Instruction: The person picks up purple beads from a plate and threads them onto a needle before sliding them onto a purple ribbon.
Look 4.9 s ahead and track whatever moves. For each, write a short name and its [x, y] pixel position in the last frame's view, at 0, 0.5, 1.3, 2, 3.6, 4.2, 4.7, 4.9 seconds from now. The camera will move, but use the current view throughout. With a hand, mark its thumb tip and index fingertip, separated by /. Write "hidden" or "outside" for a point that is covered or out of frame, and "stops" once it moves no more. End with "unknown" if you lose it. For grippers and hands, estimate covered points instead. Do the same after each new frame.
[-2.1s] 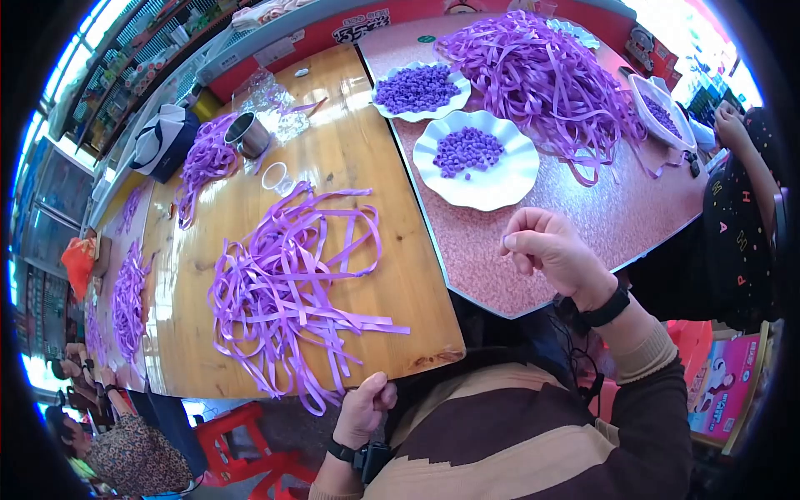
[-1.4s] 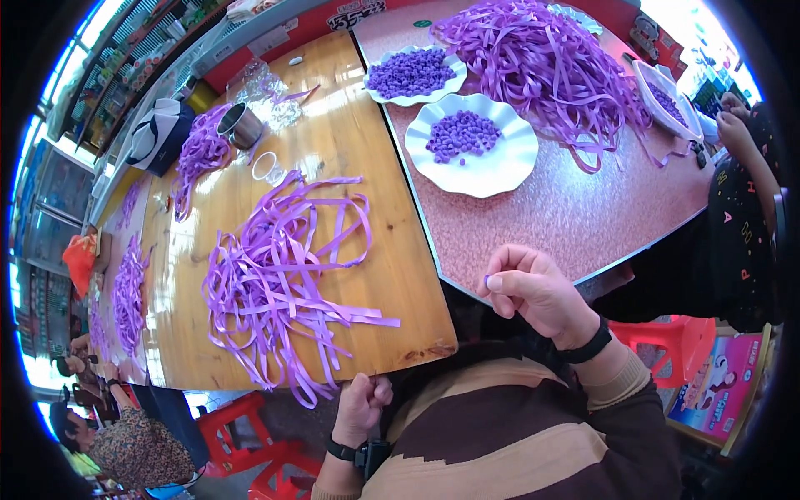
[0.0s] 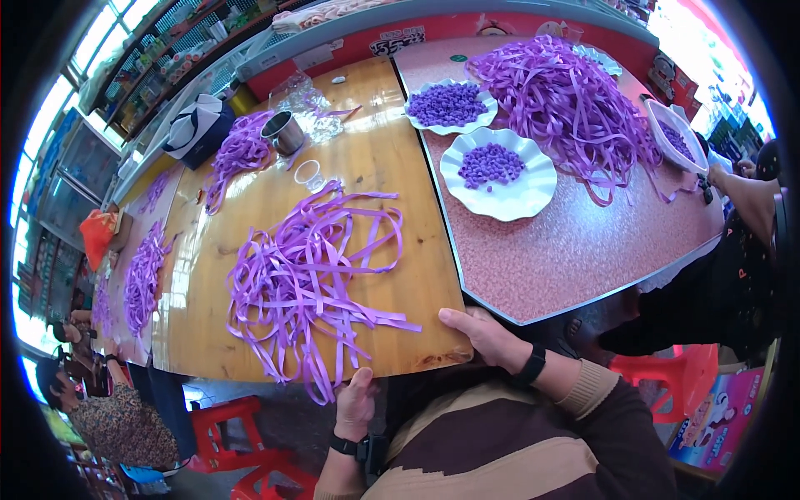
thin metal needle: hidden hidden hidden hidden hidden [518, 386] [515, 372] [512, 369]
small purple bead: hidden hidden [537, 323] [539, 344] [539, 388] [534, 378] [528, 372] [532, 360]
left hand: [364, 367]/[364, 361] [360, 371]/[366, 356] [491, 361]/[502, 336] [535, 351]/[536, 338] [396, 387]/[407, 389] [504, 389]/[515, 381] [498, 379]/[509, 368] [497, 376]/[506, 364]
right hand: [443, 312]/[428, 317] [445, 320]/[425, 323] [592, 275]/[515, 283] [576, 321]/[533, 312] [550, 378]/[537, 377] [548, 367]/[538, 365] [539, 367]/[528, 363] [542, 358]/[530, 352]

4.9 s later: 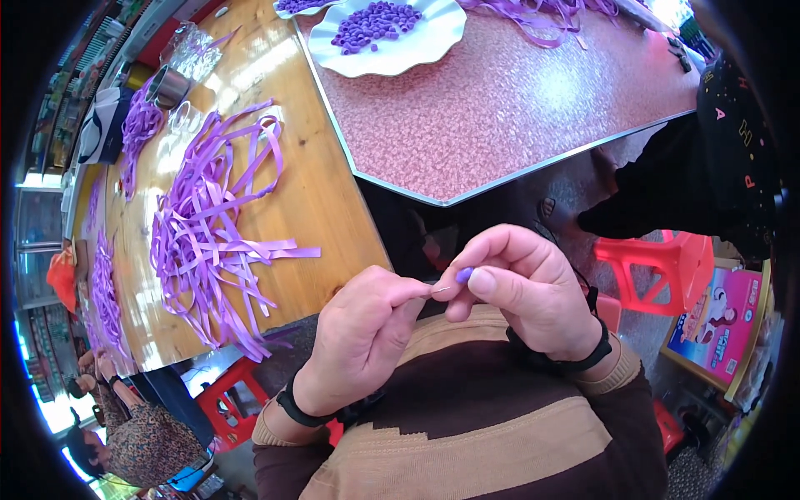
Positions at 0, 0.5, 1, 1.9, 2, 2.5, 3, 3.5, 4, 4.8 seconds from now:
thin metal needle: [439, 290] [433, 284] [409, 301] [355, 264] [355, 267] [366, 274] [382, 243] [434, 243] [455, 239] [457, 243]
small purple bead: [464, 275] [449, 275] [406, 307] hidden hidden hidden hidden hidden hidden hidden
small purple bead: hidden hidden hidden hidden hidden hidden [405, 183] [448, 223] [473, 219] [454, 245]
left hand: [418, 303]/[426, 284] [416, 299]/[422, 284] [399, 311]/[400, 293] [337, 284]/[344, 266] [339, 285]/[345, 268] [341, 288]/[350, 272] [357, 271]/[366, 248] [408, 260]/[418, 242] [425, 256]/[442, 234] [442, 257]/[457, 223]
right hand: [479, 271]/[458, 263] [464, 270]/[453, 265] [421, 311]/[415, 294] [394, 33]/[396, 33] [398, 32]/[399, 33] [401, 21]/[401, 19] [416, 182]/[409, 175] [467, 230]/[454, 209] [480, 230]/[486, 213] [475, 242]/[469, 216]

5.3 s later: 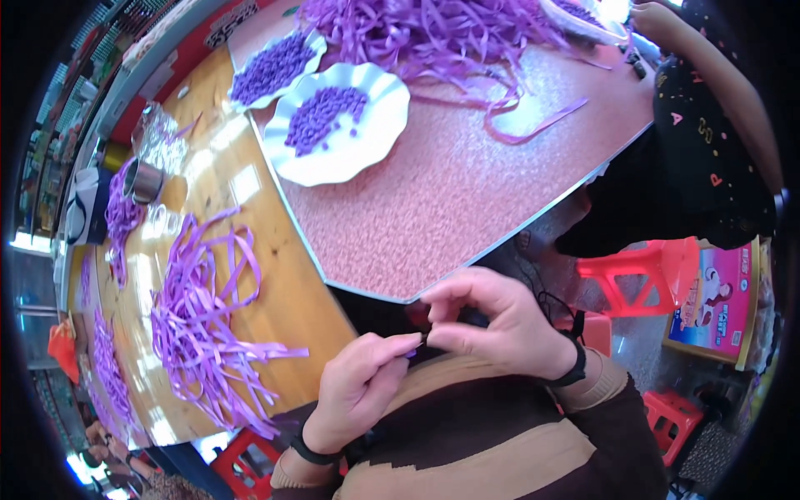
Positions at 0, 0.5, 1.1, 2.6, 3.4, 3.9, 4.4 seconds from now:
purple ribbon: [495, 131] [515, 116] [430, 198] [463, 220] [472, 230] [476, 238] [478, 244]
thin metal needle: [422, 341] [397, 346] [409, 297] [431, 336] [429, 349] [433, 360] [439, 366]
small purple bead: [410, 354] [387, 356] [403, 312] [414, 351] [413, 362] [418, 368] [430, 371]
small purple bead: [414, 352] [392, 355] [406, 310] [420, 349] [417, 361] [423, 367] [433, 370]
left hand: [400, 362]/[417, 340] [383, 360]/[393, 346] [395, 318]/[408, 299] [415, 359]/[417, 334] [413, 365]/[418, 347] [420, 369]/[427, 352] [435, 374]/[436, 352]
right hand: [440, 339]/[427, 301] [514, 156]/[520, 147] [456, 251]/[445, 252] [432, 357]/[414, 333] [453, 351]/[443, 345] [454, 356]/[444, 349] [451, 364]/[450, 358]

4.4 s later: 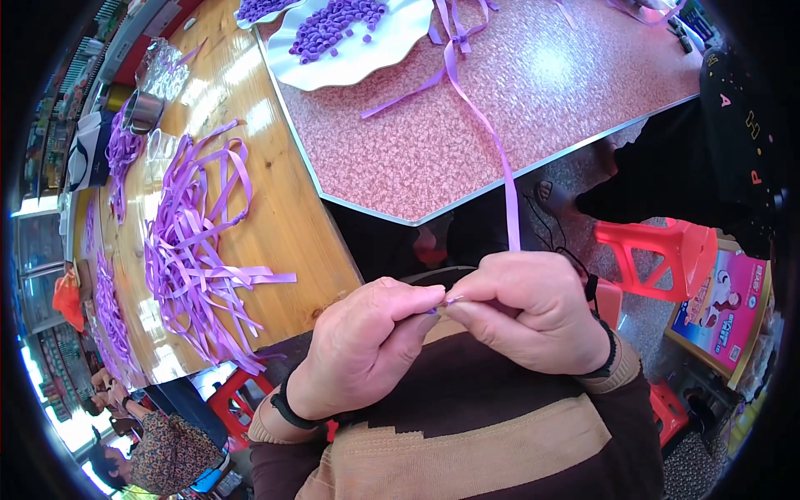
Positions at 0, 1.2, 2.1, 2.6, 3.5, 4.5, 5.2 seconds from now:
purple ribbon: [504, 160] [498, 165] [504, 174] [501, 178] [478, 258] [506, 243] [547, 201]
thin metal needle: [441, 306] [407, 327] [406, 340] [406, 347] [290, 314] [269, 312] hidden
small purple bead: [430, 311] [418, 325] [418, 337] [418, 344] hidden hidden hidden
small purple bead: [434, 310] [433, 322] [412, 344] [434, 337] hidden hidden hidden
left hand: [436, 315]/[440, 288] [406, 337]/[408, 327] [404, 350]/[401, 368] [392, 360]/[388, 355] [284, 326]/[285, 332] [262, 322]/[262, 322] [282, 294]/[282, 288]
right hand: [457, 305]/[456, 297] [443, 342]/[436, 304] [422, 361]/[424, 343] [420, 368]/[414, 336] [502, 262]/[516, 254] [521, 233]/[523, 236] [629, 278]/[576, 270]

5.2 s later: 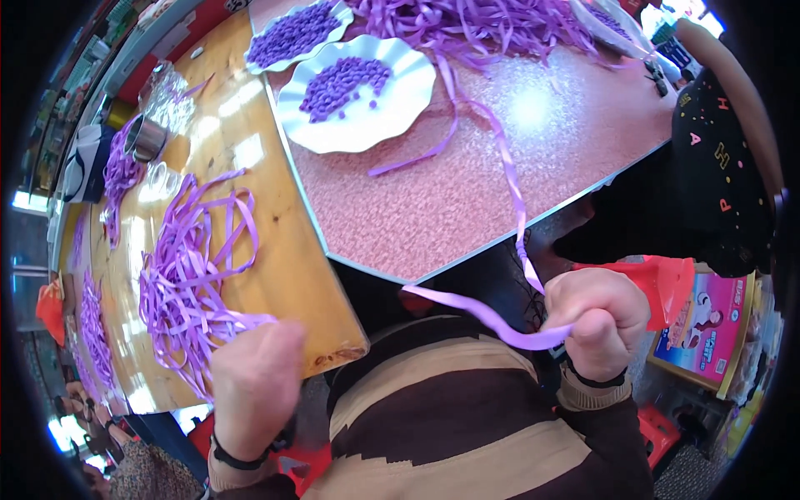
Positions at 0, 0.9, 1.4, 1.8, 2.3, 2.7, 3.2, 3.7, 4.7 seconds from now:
purple ribbon: [531, 275] [487, 264] [435, 356] [334, 366] [297, 332] [391, 240] [81, 300] [145, 293] hidden
left hand: [293, 343]/[295, 337] [441, 363]/[437, 326] [277, 346]/[281, 338] [289, 374]/[296, 353] [197, 365]/[209, 360] [144, 394]/[152, 391] [221, 395]/[229, 390] [246, 377]/[251, 369] [431, 288]/[428, 269]
right hand: [593, 327]/[553, 321] [476, 352]/[413, 277] [498, 322]/[484, 312] [360, 382]/[328, 359] [364, 300]/[367, 308] [540, 42]/[514, 52] [48, 249]/[66, 253] [187, 303]/[203, 306] [447, 259]/[399, 264]

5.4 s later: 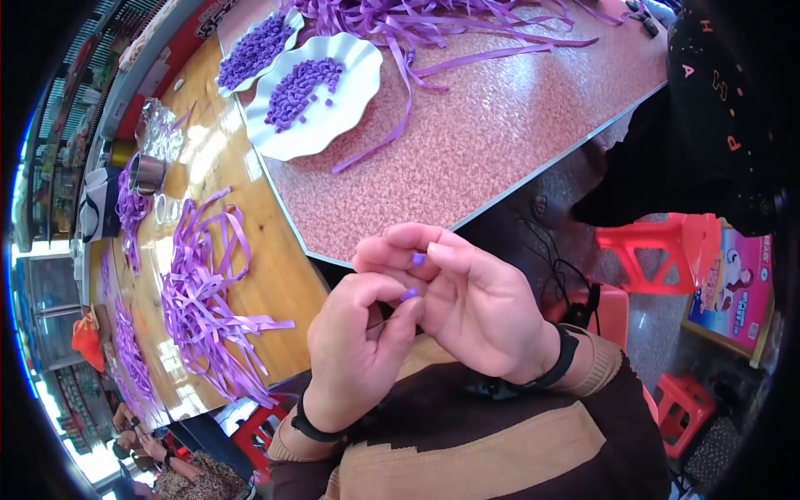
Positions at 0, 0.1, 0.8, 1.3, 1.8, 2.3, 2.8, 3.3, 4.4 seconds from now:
thin metal needle: hidden hidden hidden [410, 302] [410, 310] [419, 313] [430, 317] [441, 320] [405, 311]
small purple bead: [410, 294] [405, 300] [411, 307] [423, 291] [420, 298] [409, 311] [360, 330] hidden [381, 338]
small purple bead: [418, 259] [420, 260] hidden hidden hidden hidden [443, 266] [439, 307] [417, 302]
left hand: [414, 304]/[395, 289] [408, 308]/[389, 296] [404, 320]/[385, 297] [407, 316]/[419, 312] [409, 322]/[417, 313] [399, 324]/[389, 288] [384, 323]/[394, 294] [429, 342]/[434, 298] [411, 338]/[398, 294]
right hand: [443, 237]/[390, 231] [440, 245]/[394, 234] [427, 316]/[394, 290] [443, 281]/[411, 280] [436, 293]/[409, 290] [421, 315]/[398, 296] [449, 273]/[410, 246] [456, 315]/[412, 276] [418, 322]/[392, 284]

